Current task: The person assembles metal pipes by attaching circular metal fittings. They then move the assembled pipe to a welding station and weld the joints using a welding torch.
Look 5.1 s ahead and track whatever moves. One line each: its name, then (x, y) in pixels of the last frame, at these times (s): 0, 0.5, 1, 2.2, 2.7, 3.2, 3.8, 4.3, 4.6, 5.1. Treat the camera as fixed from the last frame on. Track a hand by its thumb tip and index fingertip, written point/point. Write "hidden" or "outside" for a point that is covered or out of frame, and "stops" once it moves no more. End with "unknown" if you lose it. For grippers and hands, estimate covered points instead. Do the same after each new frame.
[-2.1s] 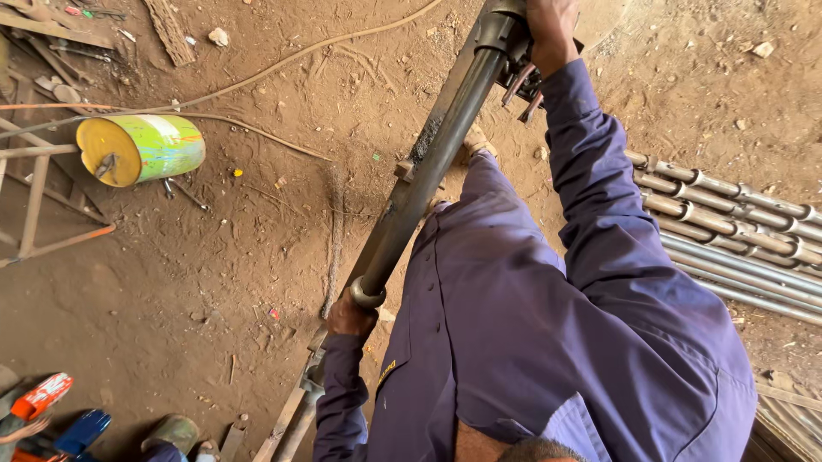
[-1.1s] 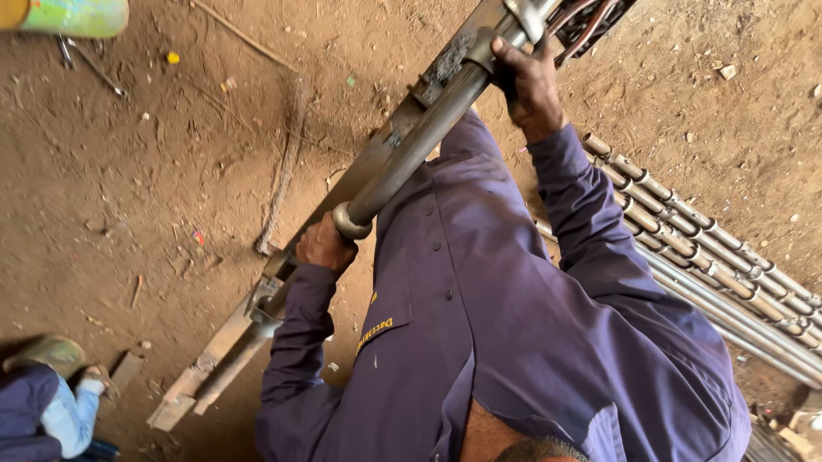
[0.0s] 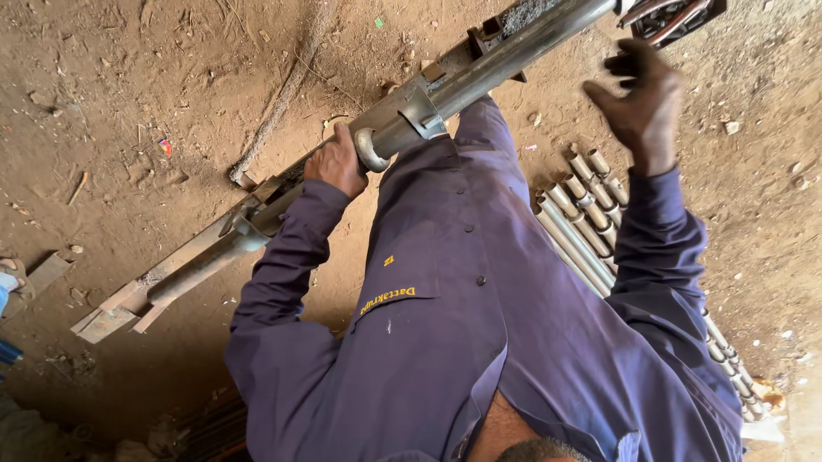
shiny metal ring fitting: (370, 150) (361, 154) (489, 57) (272, 224) stops
shiny metal ring fitting: (623, 4) (594, 9) (504, 66) stops
left hand: (358, 176)/(337, 121) (354, 175)/(333, 140) (399, 141)/(385, 104) (272, 201)/(259, 177) (237, 248)/(194, 231) (238, 259)/(195, 242) (204, 271)/(183, 249) (220, 264)/(180, 229) (277, 197)/(234, 165) (501, 50)/outside
right hand: (587, 83)/(616, 46) (631, 21)/outside (520, 88)/(487, 15) (342, 169)/(339, 158) (345, 164)/(343, 156) (307, 219)/(305, 210) (285, 220)/(284, 208) (270, 226)/(256, 207) (382, 212)/(364, 177) (602, 191)/(620, 164)

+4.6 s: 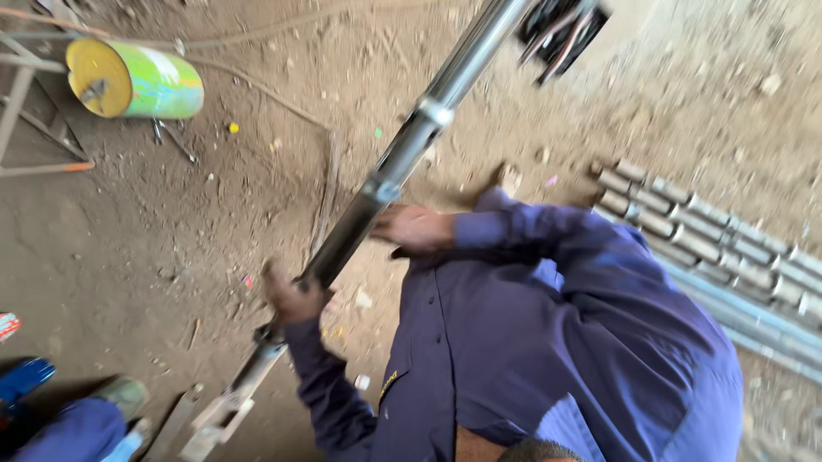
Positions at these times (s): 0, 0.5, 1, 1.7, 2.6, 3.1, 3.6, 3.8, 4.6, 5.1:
left hand: (310, 271)/(272, 254) (445, 105)/(419, 60) (500, 20)/outside outside outside outside outside outside outside outside
right hand: (392, 259)/(368, 234) (588, 180)/(594, 151) (644, 109)/(649, 83) (741, 3)/outside outside outside outside outside outside outside

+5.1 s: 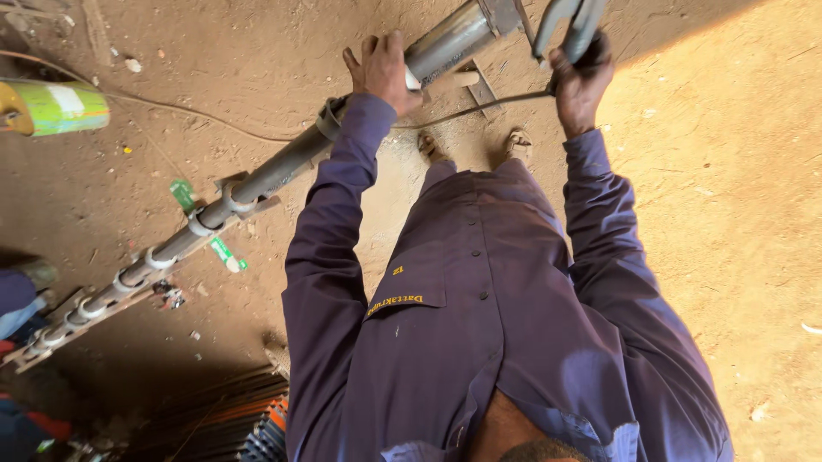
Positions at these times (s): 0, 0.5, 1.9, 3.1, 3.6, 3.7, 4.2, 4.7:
welding electrode holder with red tip: (574, 23) (699, 137) (538, 167) (515, 197) (525, 208) (522, 206) (511, 201) (505, 196)
shiny metal ring fitting: (407, 73) (401, 67) (406, 68) (384, 52) (398, 64) stops
left hand: (426, 96)/(398, 34) (409, 86)/(392, 32) (418, 85)/(397, 37) (397, 68)/(378, 23) (408, 78)/(387, 29) (406, 77)/(383, 25) (402, 77)/(379, 24) (401, 79)/(381, 31)
right hand: (557, 48)/(572, 32) (658, 185)/(670, 135) (517, 216)/(564, 169) (482, 232)/(508, 211) (498, 254)/(536, 230) (495, 252)/(532, 228) (489, 251)/(526, 212) (482, 251)/(519, 221)

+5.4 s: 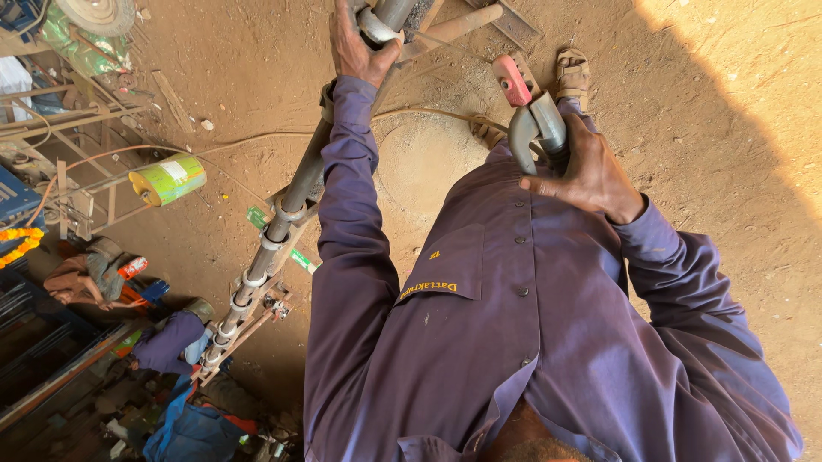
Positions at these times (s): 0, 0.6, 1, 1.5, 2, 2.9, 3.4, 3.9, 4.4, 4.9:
welding electrode holder with red tip: (530, 113) (541, 106) (536, 102) (523, 94) (524, 88) (550, 105) (543, 107) stops
left hand: (394, 39)/outside (397, 36)/outside (388, 27)/outside (400, 18)/outside (402, 14)/outside (401, 28)/outside stops
right hand: (525, 185)/(555, 135) (536, 177)/(549, 120) (524, 168)/(554, 129) (513, 161)/(538, 123) (510, 152)/(531, 115) (538, 178)/(571, 111) (533, 180)/(564, 118) (532, 179)/(562, 129) stops

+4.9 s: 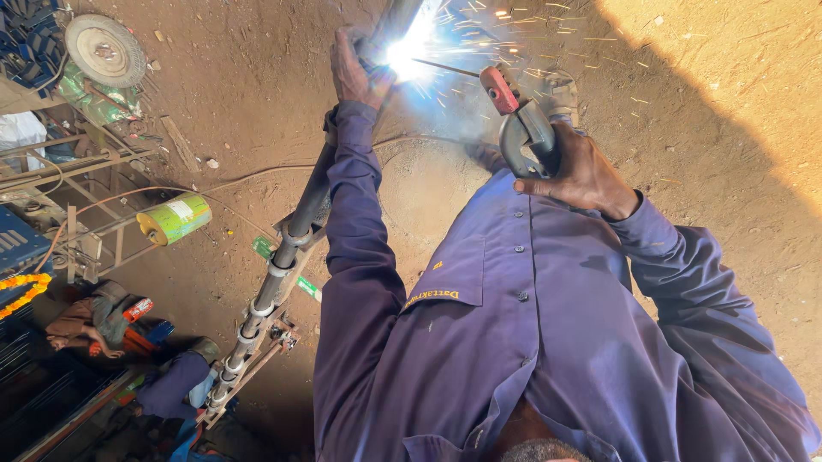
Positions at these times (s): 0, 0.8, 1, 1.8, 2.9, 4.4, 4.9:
welding electrode holder with red tip: (520, 122) (598, 115) (606, 106) outside outside outside outside
left hand: (388, 67)/(360, 32) (393, 67)/(366, 40) (392, 68)/(366, 41) (417, 65)/(381, 34) (419, 76)/(379, 49) outside/(476, 23) (471, 40)/(487, 63)
right hand: (520, 190)/(542, 137) (583, 181)/(604, 129) (593, 174)/(613, 118) (639, 53)/outside outside outside outside

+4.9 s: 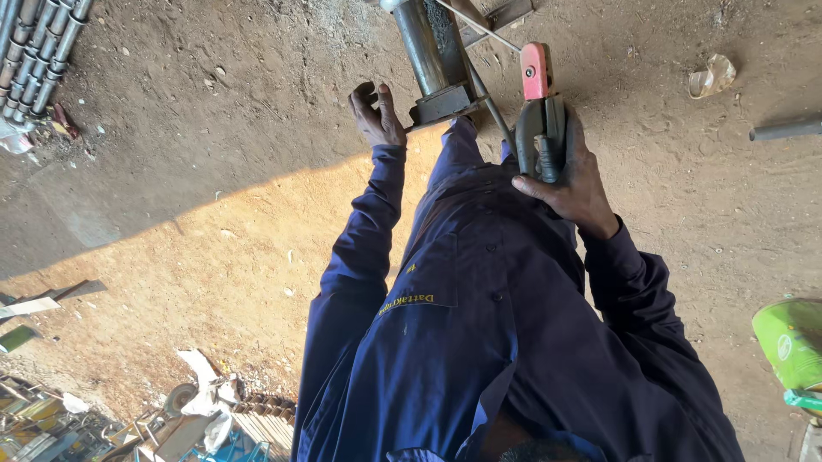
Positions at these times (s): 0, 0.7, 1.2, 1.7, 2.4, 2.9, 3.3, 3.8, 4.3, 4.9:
welding electrode holder with red tip: (539, 114) (533, 115) (530, 112) (530, 108) (532, 113) (507, 121) (504, 119) (502, 116) stops
right hand: (518, 180)/(565, 100) (511, 179)/(559, 98) (509, 177)/(555, 95) (509, 175)/(554, 95) (506, 178)/(560, 92) (491, 186)/(536, 98) (490, 185)/(532, 95) stops

